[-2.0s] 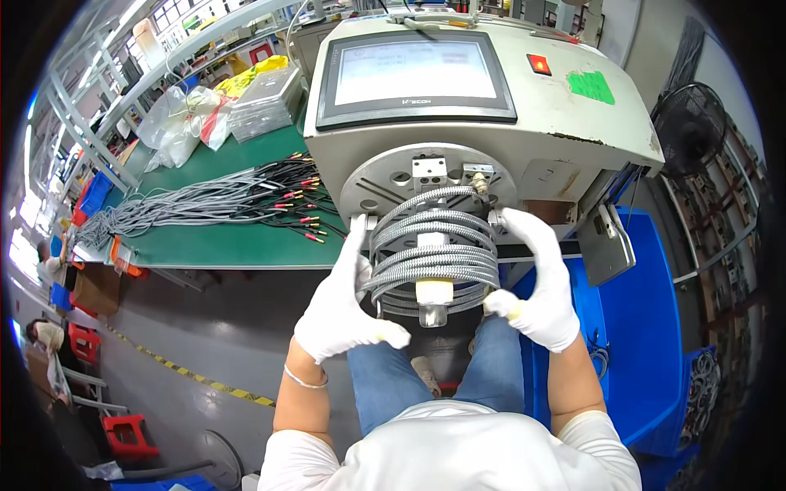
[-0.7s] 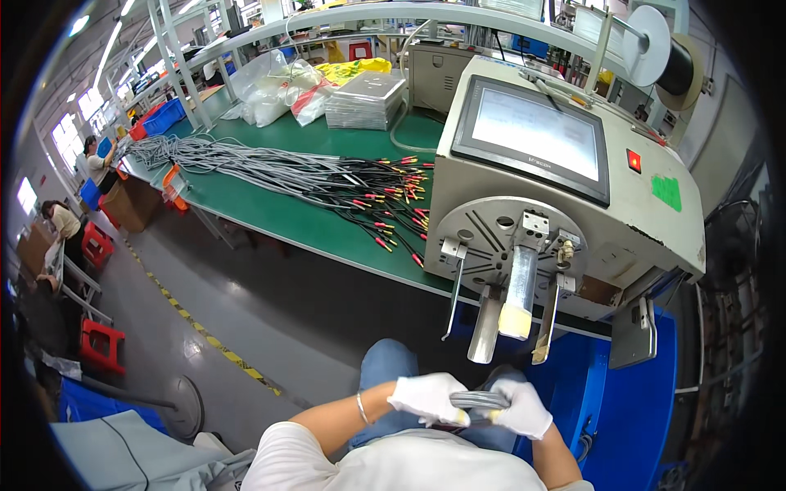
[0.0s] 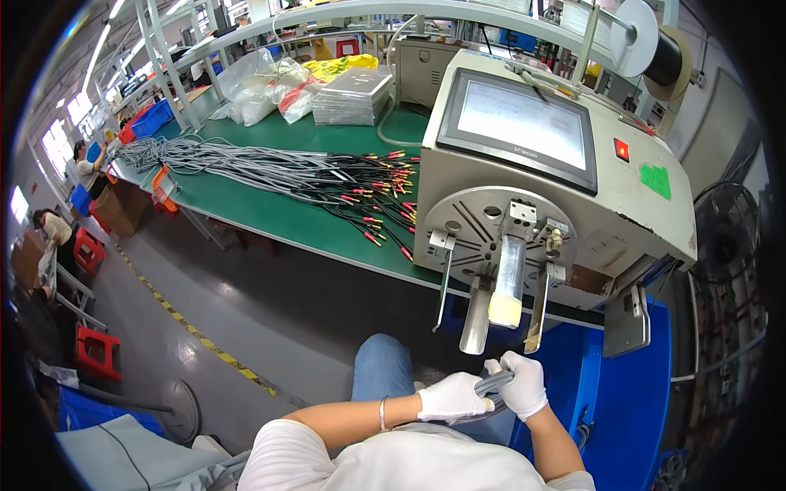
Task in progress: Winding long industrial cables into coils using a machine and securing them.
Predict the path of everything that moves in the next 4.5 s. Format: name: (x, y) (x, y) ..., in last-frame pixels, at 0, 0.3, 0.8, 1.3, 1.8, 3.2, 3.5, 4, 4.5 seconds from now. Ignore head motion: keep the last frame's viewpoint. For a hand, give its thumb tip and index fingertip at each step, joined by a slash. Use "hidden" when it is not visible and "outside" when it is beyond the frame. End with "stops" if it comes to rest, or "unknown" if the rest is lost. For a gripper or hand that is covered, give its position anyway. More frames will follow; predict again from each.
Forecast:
gray braided cable with red and black plugs: (489, 390) (495, 383) (561, 428) (648, 420) (654, 345) (576, 381) (557, 385) (539, 381) (541, 386)
left hand: (488, 402)/(476, 404) (489, 376)/(481, 374) (565, 410)/(548, 412) (627, 350)/(627, 339) (637, 312)/(643, 297) (564, 398)/(571, 366) (552, 394)/(550, 371) (540, 376)/(539, 357) (530, 373)/(529, 370)
right hand: (494, 370)/(502, 372) (501, 387)/(507, 384) (568, 393)/(583, 388) (675, 348)/(666, 358) (670, 291)/(662, 298) (594, 378)/(598, 362) (559, 399)/(564, 385) (541, 399)/(544, 391) (552, 398)/(557, 396)

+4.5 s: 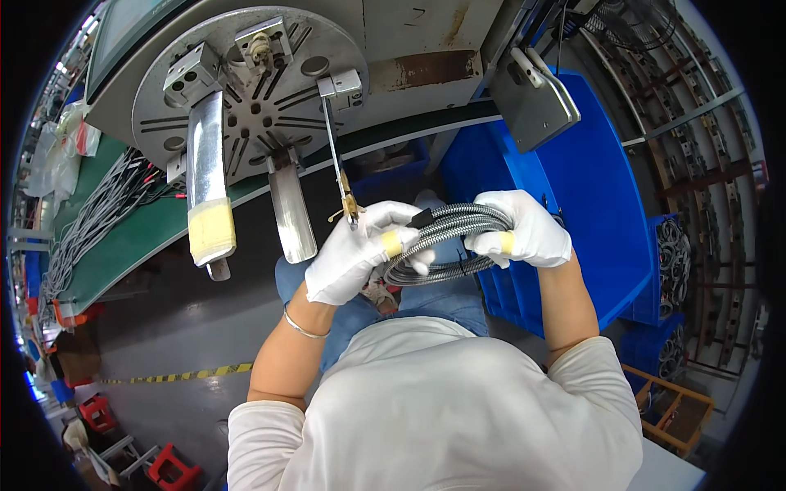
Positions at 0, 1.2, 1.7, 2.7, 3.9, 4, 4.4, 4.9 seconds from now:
gray braided cable with red and black plugs: (445, 239) (426, 235) (459, 222) (745, 185) (560, 22) (563, 25) (647, 215) (517, 272)
left hand: (414, 235)/(419, 224) (434, 259)/(410, 260) (467, 254)/(454, 258) (585, 236)/(602, 208) (502, 34)/(499, 44) (506, 32)/(501, 42) (536, 171)/(522, 156) (480, 268)/(464, 256)
right hand: (470, 249)/(479, 240) (455, 225)/(465, 215) (440, 198)/(442, 180) (684, 152)/(672, 137) (541, 26)/(532, 33) (541, 27)/(534, 34) (643, 197)/(628, 148) (557, 215)/(549, 217)

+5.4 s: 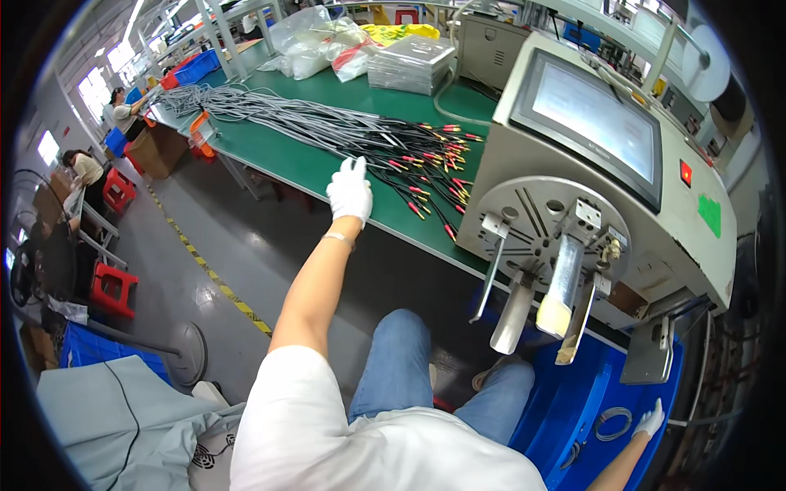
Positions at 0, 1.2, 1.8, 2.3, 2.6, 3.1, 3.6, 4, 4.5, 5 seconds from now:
gray braided cable with red and black plugs: hidden (395, 108) outside (578, 339) (578, 295) (585, 249) (594, 241) (550, 224) (500, 237) (524, 244)
left hand: (365, 182)/(360, 161) (400, 97)/(388, 101) outside (564, 311)/(582, 311) (580, 267)/(595, 264) (570, 236)/(573, 217) (584, 247)/(575, 228) (427, 238)/(427, 229) (391, 243)/(391, 239) (395, 253)/(394, 248)
right hand: (658, 398)/(656, 399) (611, 401)/(602, 398) (611, 401)/(601, 399) (625, 397)/(618, 389) (637, 375)/(629, 363) (583, 282)/(600, 279) (582, 283)/(598, 279) (597, 270)/(611, 261) (620, 303)/(625, 293) (638, 339)/(641, 329)

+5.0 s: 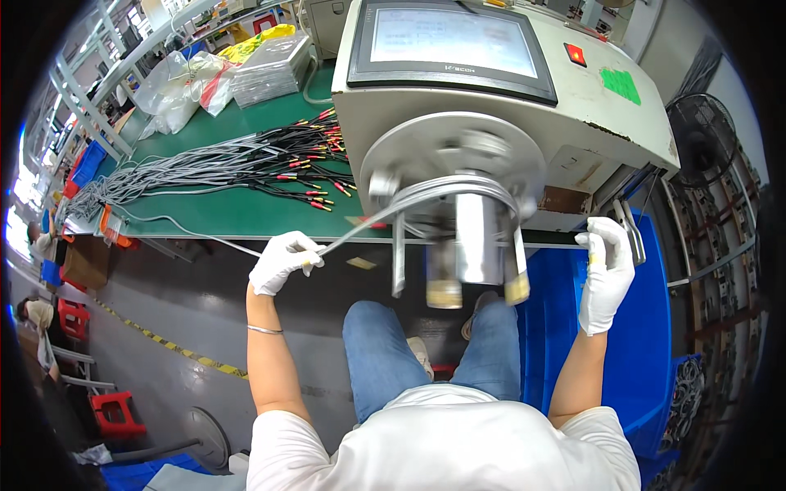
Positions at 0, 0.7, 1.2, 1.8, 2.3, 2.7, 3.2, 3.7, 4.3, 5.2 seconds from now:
gray braided cable with red and black plugs: (436, 193) (449, 215) (450, 223) (461, 228) (457, 239) (452, 348) (470, 341) (474, 343) (484, 340) (602, 364)
left hand: (316, 258)/(314, 253) (323, 281)/(320, 275) (326, 285)/(324, 278) (415, 317)/(383, 190) (424, 259)/(386, 204) (429, 348)/(433, 326) (464, 362)/(449, 357) (468, 349)/(462, 343) (479, 320)/(467, 324) (602, 338)/(595, 345)

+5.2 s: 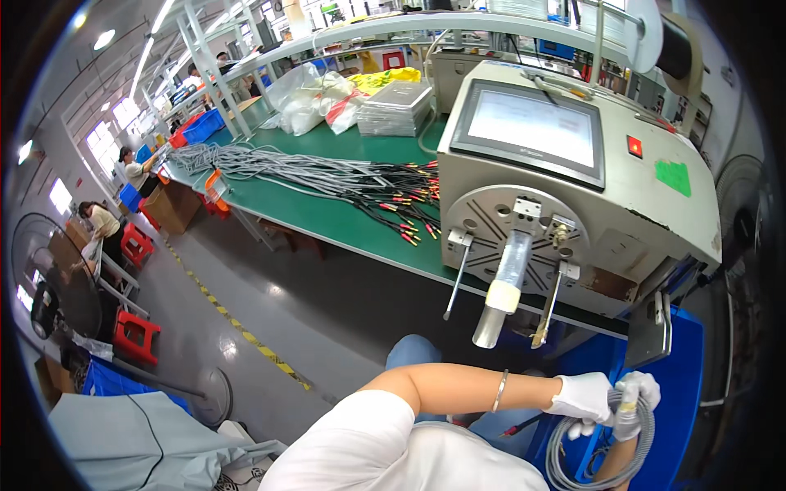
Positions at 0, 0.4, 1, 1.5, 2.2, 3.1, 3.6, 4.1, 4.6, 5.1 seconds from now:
gray braided cable with red and black plugs: (599, 444) (647, 441) (671, 301) (670, 314) (582, 397) (548, 381) (535, 389) (538, 386) (530, 390) (522, 391)
left hand: (608, 419)/(600, 424) (630, 421)/(657, 384) (662, 292)/(658, 285) (665, 291)/(657, 279) (564, 408)/(578, 377) (533, 391)/(533, 369) (534, 385)/(535, 360) (532, 396)/(528, 374) (530, 384)/(532, 370) (520, 394)/(513, 385)
right hand: (624, 384)/(622, 394) (680, 367)/(671, 380) (666, 290)/(661, 291) (665, 291)/(664, 284) (597, 395)/(597, 383) (553, 391)/(562, 383) (542, 390)/(548, 391) (546, 383)/(560, 372) (522, 394)/(530, 393) (524, 402)/(532, 396)

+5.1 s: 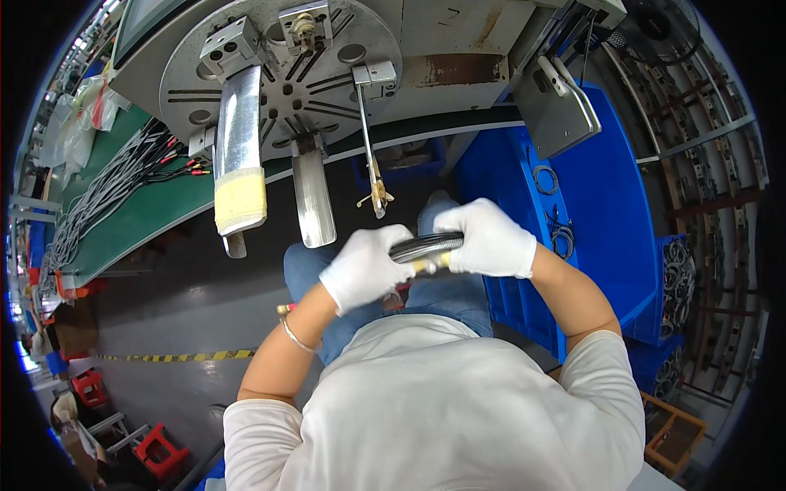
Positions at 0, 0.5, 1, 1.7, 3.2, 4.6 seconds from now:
gray braided cable with red and black plugs: (426, 250) (425, 253) (419, 251) (430, 246) (430, 237) (457, 245)
left hand: (426, 258)/(411, 249) (437, 299)/(402, 301) (410, 266)/(407, 236) (423, 259)/(416, 229) (428, 261)/(412, 275) (467, 277)/(445, 286)
right hand: (437, 263)/(443, 250) (428, 239)/(442, 233) (425, 262)/(437, 256) (434, 253)/(440, 245) (441, 217)/(447, 225) (465, 218)/(460, 188)

